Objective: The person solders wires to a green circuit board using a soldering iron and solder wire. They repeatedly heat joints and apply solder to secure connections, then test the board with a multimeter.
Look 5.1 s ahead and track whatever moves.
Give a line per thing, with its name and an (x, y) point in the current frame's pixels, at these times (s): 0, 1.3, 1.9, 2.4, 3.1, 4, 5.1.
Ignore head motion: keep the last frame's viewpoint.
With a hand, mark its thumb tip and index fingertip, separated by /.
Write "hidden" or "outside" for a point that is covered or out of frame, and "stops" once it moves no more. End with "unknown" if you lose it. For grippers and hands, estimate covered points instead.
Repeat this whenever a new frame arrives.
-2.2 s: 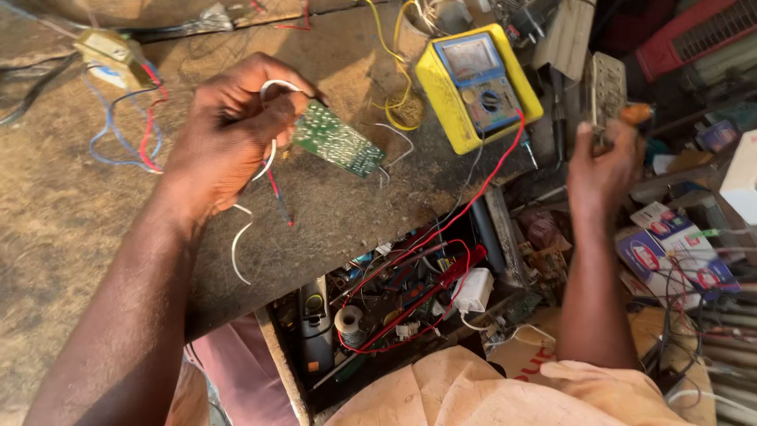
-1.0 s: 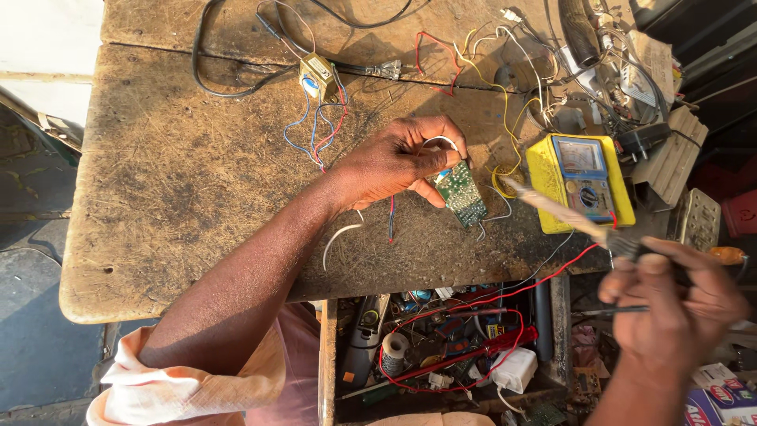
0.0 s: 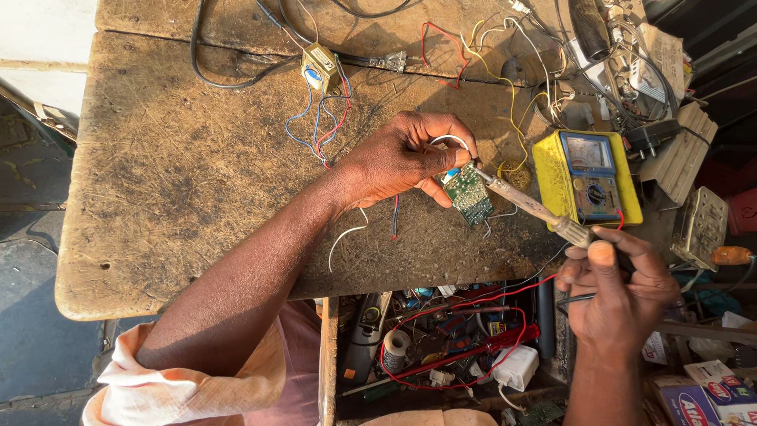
green circuit board: (468, 194) (471, 184) (464, 178) (472, 164) (461, 154) (492, 144) (495, 163)
soldering iron: (568, 228) (737, 267) (683, 228) stops
long white wire: (362, 211) (373, 200) (366, 203) (410, 174) (583, 138) (554, 81) (554, 81)
short white wire: (512, 212) (546, 204) (531, 197) (529, 192) (525, 184) (514, 169) (526, 205)
short white wire: (487, 228) (534, 223) (507, 218) (504, 211) (500, 200) hidden (510, 197)
left hand: (464, 159)/(475, 159) (462, 130)/(463, 126) (459, 143)/(461, 140) (472, 124)/(485, 119) (460, 96)/(456, 69) (466, 157)/(466, 131) (475, 122)/(476, 148)
right hand: (599, 249)/(598, 242) (755, 300)/outside (671, 252)/(682, 242) (434, 227)/(456, 172) (606, 105)/(594, 107) (557, 174)/(556, 163) (544, 179)/(550, 156)

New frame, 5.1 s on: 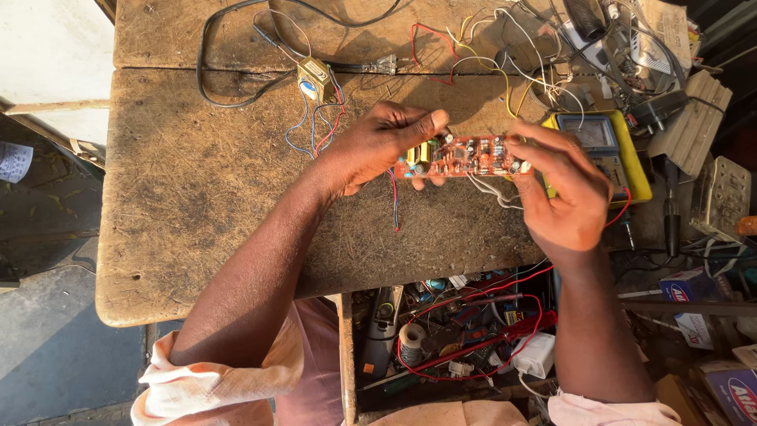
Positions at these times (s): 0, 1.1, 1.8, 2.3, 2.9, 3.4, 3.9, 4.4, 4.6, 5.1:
green circuit board: (465, 157) (451, 167) (454, 170) (454, 171) (464, 165) (456, 169) (456, 173) (456, 168) (456, 167) (445, 166)
soldering iron: (672, 207) (672, 207) (672, 207) (672, 207) (672, 207) (672, 207) (672, 207) (672, 207) (672, 207) (706, 218)
short white wire: (497, 195) (463, 137) (486, 115) (435, 121) (480, 101) (475, 113) (480, 129) (476, 121) (468, 113) (475, 111)
short white wire: (483, 189) hidden (463, 106) (435, 98) (454, 122) (439, 109) (448, 112) (449, 111) (444, 104) (442, 110)
left hand: (441, 120)/(450, 144) (450, 147)/(449, 147) (439, 133)/(446, 108) (438, 120)/(435, 97) (416, 80)/(402, 67) (447, 158)/(454, 152) (446, 160)/(451, 154) (443, 155)/(450, 154) (435, 162)/(447, 147) (432, 155)/(443, 154)
right hand: (517, 168)/(516, 145) (528, 146)/(493, 153) (470, 167)/(475, 143) (467, 168)/(475, 141) (479, 164)/(486, 139) (471, 166)/(487, 132) (467, 165)/(484, 129) (466, 157)/(495, 115) (478, 162)/(517, 124) (670, 235)/(705, 231)

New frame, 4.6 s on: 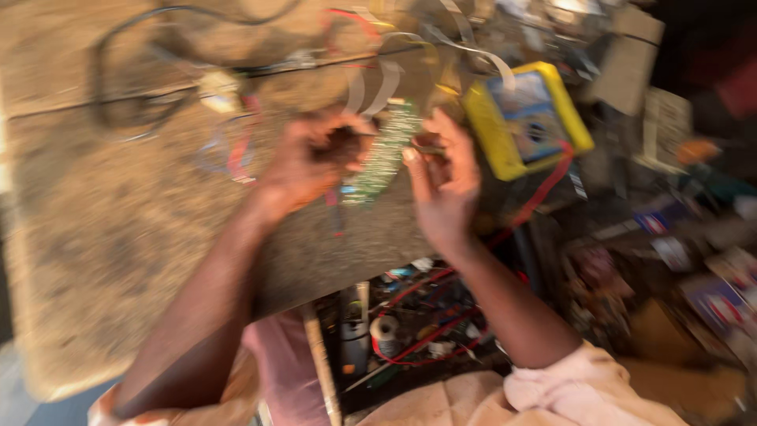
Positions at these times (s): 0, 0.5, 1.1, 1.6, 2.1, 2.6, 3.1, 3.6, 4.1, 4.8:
green circuit board: (384, 154) (376, 154) (385, 161) (386, 169) stops
soldering iron: (619, 154) (648, 156) (682, 159) (507, 195) (493, 190) (486, 195) (482, 197) (482, 200) (562, 198) (505, 206)
short white wire: (381, 97) (391, 92) (406, 100) (422, 112) (424, 115) (426, 116) (428, 118) (428, 120) (416, 103) (392, 128)
short white wire: (356, 92) (359, 98) (385, 96) (400, 106) (404, 110) (405, 111) (405, 113) (408, 112) (401, 104) (395, 108)
left hand: (365, 152)/(373, 135) (362, 145)/(372, 142) (388, 144)/(387, 143) (389, 151)/(390, 149) stops
right hand: (406, 144)/(435, 98) (616, 177)/(647, 167) (677, 206)/(669, 205) (539, 207)/(539, 199) (519, 201)/(521, 194) (512, 208)/(519, 200) (505, 214)/(515, 201) (505, 216)/(515, 201) (591, 219)/(604, 206) (536, 219)/(537, 212)

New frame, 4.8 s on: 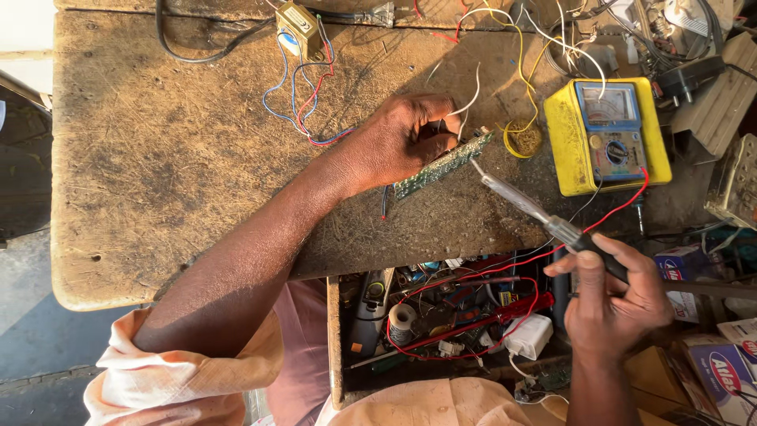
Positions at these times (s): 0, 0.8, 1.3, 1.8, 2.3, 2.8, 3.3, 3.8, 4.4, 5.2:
soldering iron: (562, 230) (543, 225) (541, 226) (540, 225) (543, 224) (543, 223) (542, 223) (555, 229) (627, 240) (752, 258)
short white wire: (474, 97) (473, 94) (475, 94) (479, 94) (484, 96) (494, 103) (504, 112) (509, 126) (492, 105) (447, 60)
left hand: (454, 144)/(453, 140) (450, 146)/(457, 134) (454, 147)/(458, 134) (452, 146)/(456, 132) (453, 147)/(458, 134) (447, 146)/(463, 131) (446, 150)/(465, 130) (444, 149)/(464, 129) (435, 140)/(451, 117) (429, 117)/(431, 102)
right hand: (591, 252)/(594, 244) (566, 246)/(573, 239) (562, 249)/(575, 238) (559, 245)/(574, 232) (566, 242)/(576, 228) (567, 242)/(576, 228) (563, 244)/(578, 232) (576, 250)/(590, 242) (648, 277)/(668, 271) outside

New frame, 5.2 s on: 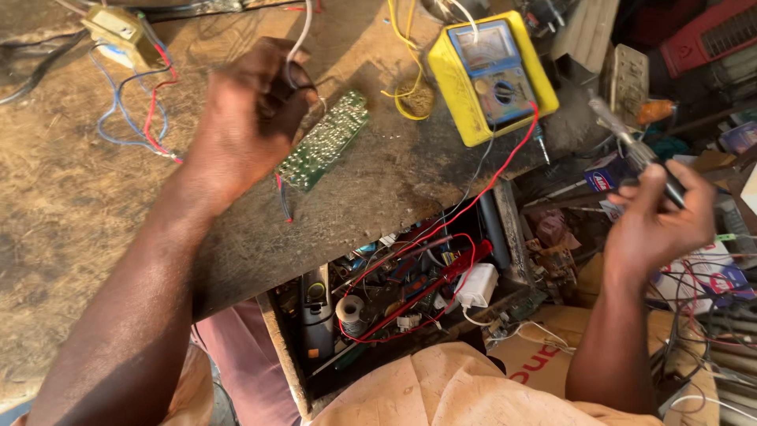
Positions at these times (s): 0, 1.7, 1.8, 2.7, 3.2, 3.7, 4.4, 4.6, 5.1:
green circuit board: (324, 141) (324, 141) (324, 141) (324, 141) (324, 141) (324, 141) (324, 141) (337, 124) (352, 137)
soldering iron: (639, 154) (578, 108) stops
short white wire: hidden (311, 90) (311, 90) (311, 90) (276, 41) hidden hidden hidden hidden
left hand: (307, 95)/(303, 78) outside outside (293, 72)/(275, 65) (252, 19)/(253, 28) outside (350, 177)/(315, 123) (341, 181)/(327, 125) (331, 172)/(338, 124)

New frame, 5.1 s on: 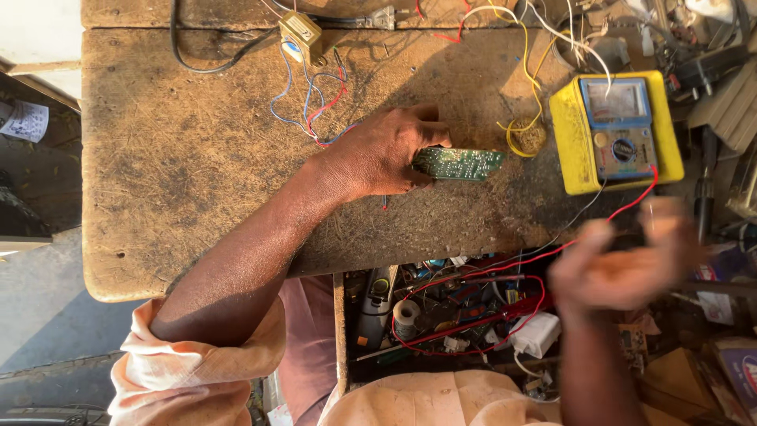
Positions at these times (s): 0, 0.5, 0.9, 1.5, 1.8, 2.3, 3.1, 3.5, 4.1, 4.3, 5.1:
green circuit board: (457, 163) (453, 166) (447, 148) (443, 160) (444, 167) (439, 170) (428, 173) stops
small transformer with wires: (300, 38) (300, 38) (302, 36) (304, 33) (307, 32) (301, 20) (304, 29) (300, 26) (305, 23) (325, 38) (300, 34)
left hand: (428, 190)/(447, 149) (435, 183)/(444, 151) (377, 89)/(384, 49) (318, 84)/(297, 46) (312, 119)/(310, 53) (340, 41)/outside (343, 46)/outside (338, 38)/outside (344, 32)/outside (375, 42)/(364, 7) (382, 82)/(386, 64)
right hand: (605, 223)/(664, 222) (610, 250)/(650, 245) (448, 174)/(471, 124) (448, 176)/(456, 141) (439, 192)/(450, 149) (444, 181)/(463, 147) (398, 197)/(397, 186) (386, 199)/(403, 183) (429, 151)/(436, 120) (468, 105)/(470, 79) (439, 206)/(452, 154)

